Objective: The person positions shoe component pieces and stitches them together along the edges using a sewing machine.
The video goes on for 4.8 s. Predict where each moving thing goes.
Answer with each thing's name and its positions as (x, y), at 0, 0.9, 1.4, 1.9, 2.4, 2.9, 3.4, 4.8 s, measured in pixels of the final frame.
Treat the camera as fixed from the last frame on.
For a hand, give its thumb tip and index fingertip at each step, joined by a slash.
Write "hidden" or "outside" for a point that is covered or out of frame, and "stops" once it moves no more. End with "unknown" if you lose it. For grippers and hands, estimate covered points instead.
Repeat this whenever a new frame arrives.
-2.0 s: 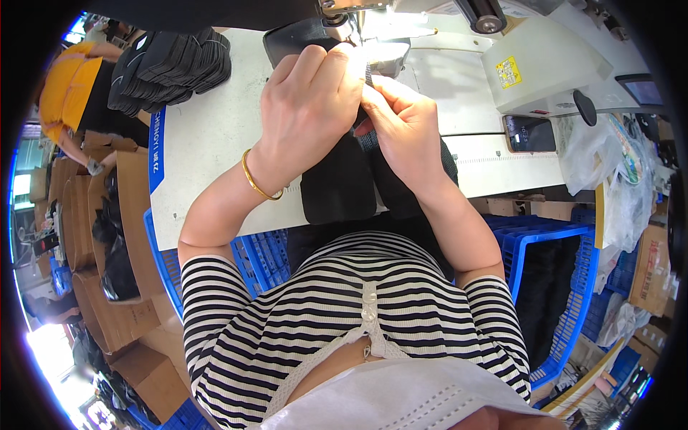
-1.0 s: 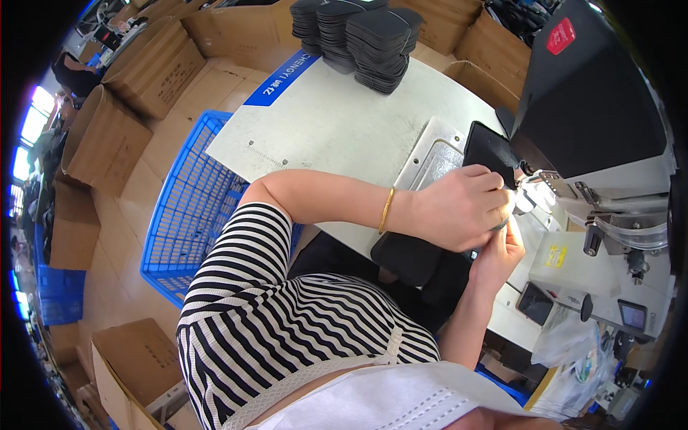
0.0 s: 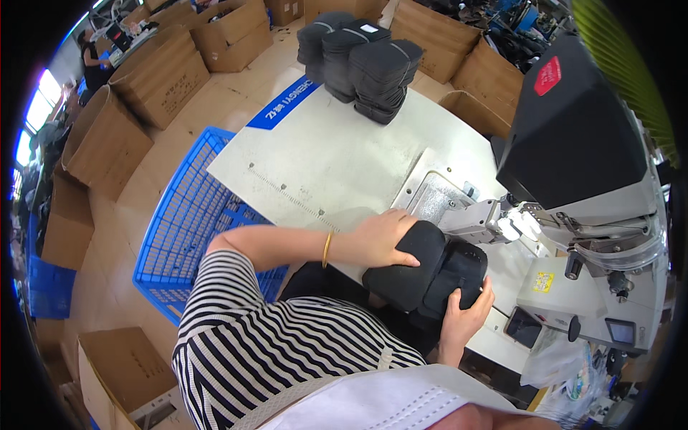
smooth black shoe piece: (406, 266) (424, 232) (457, 230) (466, 220) (484, 211) (479, 209) (490, 218) (494, 199)
black mesh shoe piece: (456, 277) (507, 300) (479, 236) hidden hidden hidden hidden hidden
left hand: (412, 268)/(413, 227) (435, 232)/(441, 224) (453, 204)/(455, 194) (466, 198)/(465, 187) (489, 179)/(489, 172) (485, 173)/(482, 165) (461, 234)/(479, 225) (468, 218)/(479, 217)
right hand: (457, 293)/(486, 278) (501, 316)/(513, 312) (456, 278)/(465, 270) (471, 266)/(469, 263) (490, 241)/(473, 243) (484, 239)/(469, 235) (479, 248)/(472, 225) (467, 239)/(480, 206)

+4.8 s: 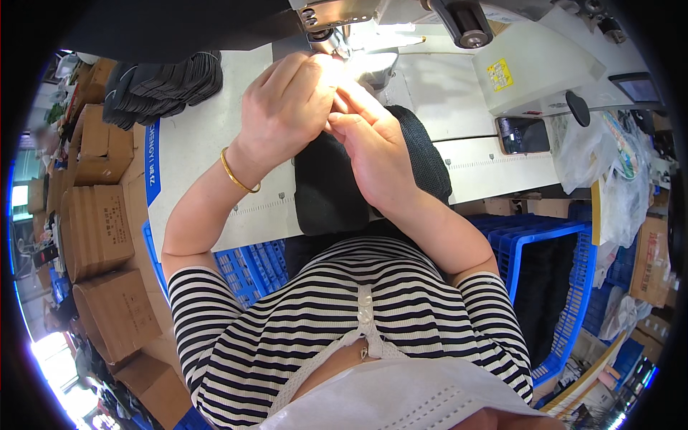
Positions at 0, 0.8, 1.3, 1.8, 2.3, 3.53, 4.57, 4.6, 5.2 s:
smooth black shoe piece: (301, 56) (321, 68) (292, 90) (308, 95) (305, 100) (256, 72) (305, 90) (305, 91) (289, 68)
left hand: (322, 92)/(327, 82) (304, 70)/(316, 48) (322, 110)/(343, 84) (324, 139)/(336, 118) (335, 146)/(348, 132) (321, 78)/(330, 63) (322, 131)/(344, 104) (325, 136)/(348, 109) (323, 101)/(340, 78)
right hand: (331, 117)/(321, 69) (340, 115)/(327, 78) (347, 121)/(328, 93) (364, 129)/(345, 140) (360, 136)/(351, 150) (353, 104)/(334, 109) (346, 118)/(334, 113) (347, 120)/(336, 113) (350, 97)/(335, 93)

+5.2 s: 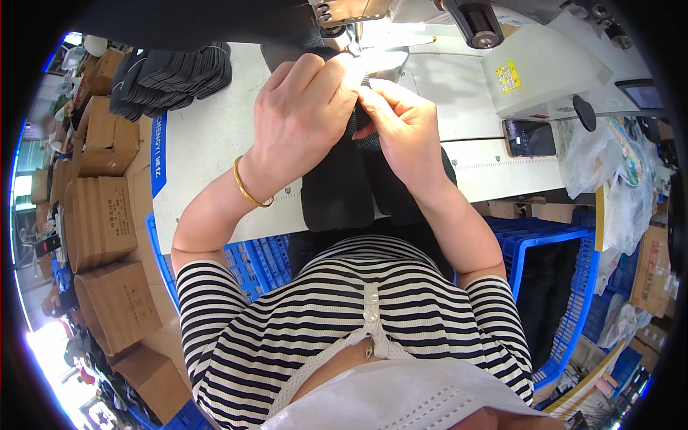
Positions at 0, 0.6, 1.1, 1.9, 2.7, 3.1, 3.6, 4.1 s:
smooth black shoe piece: (301, 62) (314, 51) hidden hidden hidden hidden hidden hidden
smooth black shoe piece: (337, 183) (337, 183) (336, 179) (307, 147) (318, 91) (318, 73) (330, 75) (330, 79)
black mesh shoe piece: (402, 174) (394, 154) (402, 151) (338, 117) hidden hidden hidden hidden
left hand: (333, 96)/(351, 74) (295, 35)/(308, 39) (334, 164)/(324, 131) (297, 129)/(286, 112) (315, 49)/(311, 38) (302, 34)/(293, 18) (301, 35)/(271, 14) (343, 105)/(346, 73)
right hand: (360, 93)/(345, 89) (401, 162)/(423, 124) (420, 148)/(438, 133) (381, 176)/(375, 165) (375, 114)/(359, 120) (375, 90)/(360, 107) (375, 89)/(359, 102) (372, 115)/(343, 92)

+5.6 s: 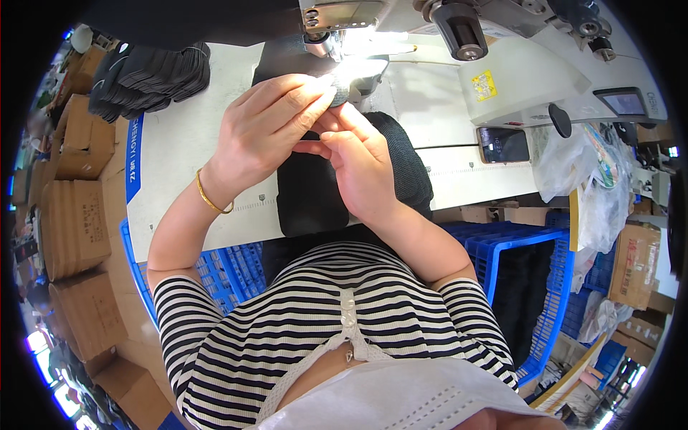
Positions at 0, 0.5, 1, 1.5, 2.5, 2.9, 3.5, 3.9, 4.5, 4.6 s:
smooth black shoe piece: (301, 73) (289, 58) (288, 56) (301, 52) (294, 94) (295, 99) (295, 99) (282, 83) (248, 63) (247, 65)
left hand: (304, 122)/(322, 92) (315, 101)/(321, 70) (312, 95)/(321, 73) (310, 87)/(325, 63) (313, 137)/(330, 105) (310, 142)/(335, 131) (329, 150)/(342, 127) (319, 125)/(333, 107) (312, 82)/(323, 65) (312, 80)/(323, 64)
right hand: (327, 134)/(307, 93) (320, 116)/(308, 68) (322, 116)/(313, 67) (326, 117)/(312, 78) (346, 129)/(325, 119) (353, 133)/(335, 147) (360, 130)/(348, 146) (360, 103)/(341, 126) (349, 105)/(331, 114) (348, 106)/(330, 116)

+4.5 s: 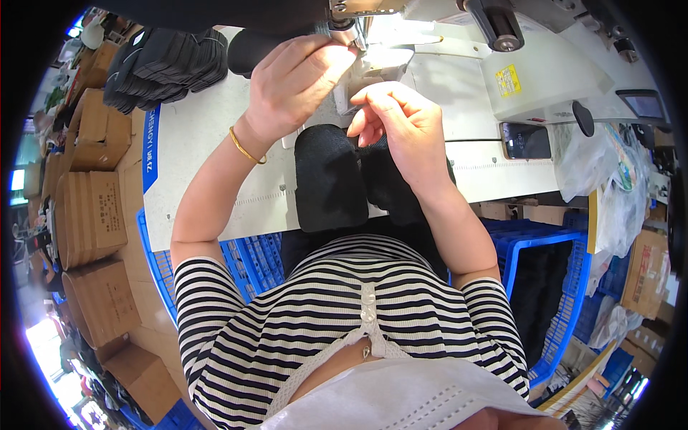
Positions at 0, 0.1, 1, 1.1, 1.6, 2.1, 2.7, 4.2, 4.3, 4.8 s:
smooth black shoe piece: (269, 52) (267, 53) (317, 77) (314, 78) (322, 83) (313, 58) (327, 82) hidden hidden hidden
smooth black shoe piece: (330, 177) (330, 177) (330, 177) (330, 177) (330, 177) (330, 177) (330, 177) (335, 175) (318, 169) (340, 160)
black mesh shoe piece: (398, 174) (398, 174) (398, 174) (398, 174) (398, 174) (398, 174) (398, 174) (400, 152) (413, 155) (384, 138)
left hand: (335, 72)/(347, 54) (335, 70)/(346, 53) (309, 93)/(344, 65) (313, 93)/(347, 67) (334, 131)/(360, 105) (344, 103)/(354, 92) (355, 128)/(345, 69) (335, 160)/(311, 118) (313, 144)/(289, 109) (326, 132)/(328, 113)
right hand: (374, 95)/(355, 105) (372, 97)/(354, 107) (335, 100)/(323, 109) (335, 100)/(322, 110) (363, 113)/(351, 111) (368, 93)/(350, 91) (363, 94)/(349, 94) (415, 145)/(428, 136) (432, 142)/(444, 139) (381, 149)/(383, 125)

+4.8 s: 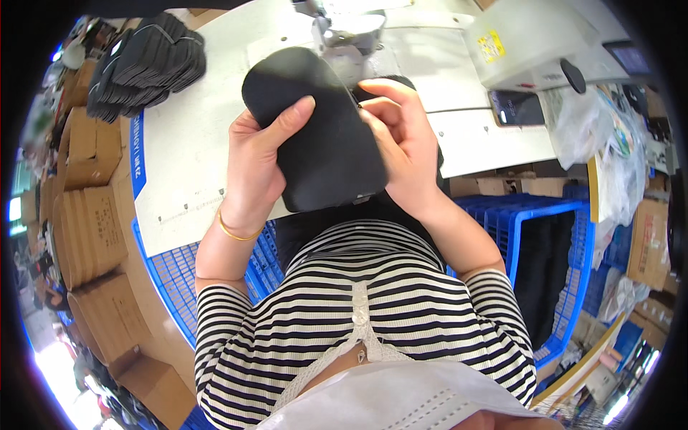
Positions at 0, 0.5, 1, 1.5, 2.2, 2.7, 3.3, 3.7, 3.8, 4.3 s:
smooth black shoe piece: (317, 131) (287, 103) (295, 50) (289, 42) (305, 35) (293, 32) (275, 16) (271, 17) (269, 19) (267, 38)
black mesh shoe piece: (360, 102) (323, 83) hidden hidden hidden hidden hidden hidden hidden hidden
left hand: (301, 106)/(303, 88) (278, 91)/(268, 73) (296, 18)/(294, 4) (268, 16)/(263, 6) (321, 74)/(317, 43) (305, 91)/(318, 61) (300, 61)/(308, 34) (312, 61)/(317, 43) (311, 63)/(317, 45) (292, 66)/(321, 42)
right hand: (361, 118)/(360, 94) (366, 138)/(364, 128) (356, 76)/(341, 84) (346, 58)/(333, 72) (352, 68)/(328, 65) (329, 96)/(306, 62) (313, 75)/(297, 35) (321, 78)/(307, 34) (322, 80)/(308, 37) (311, 79)/(297, 62)

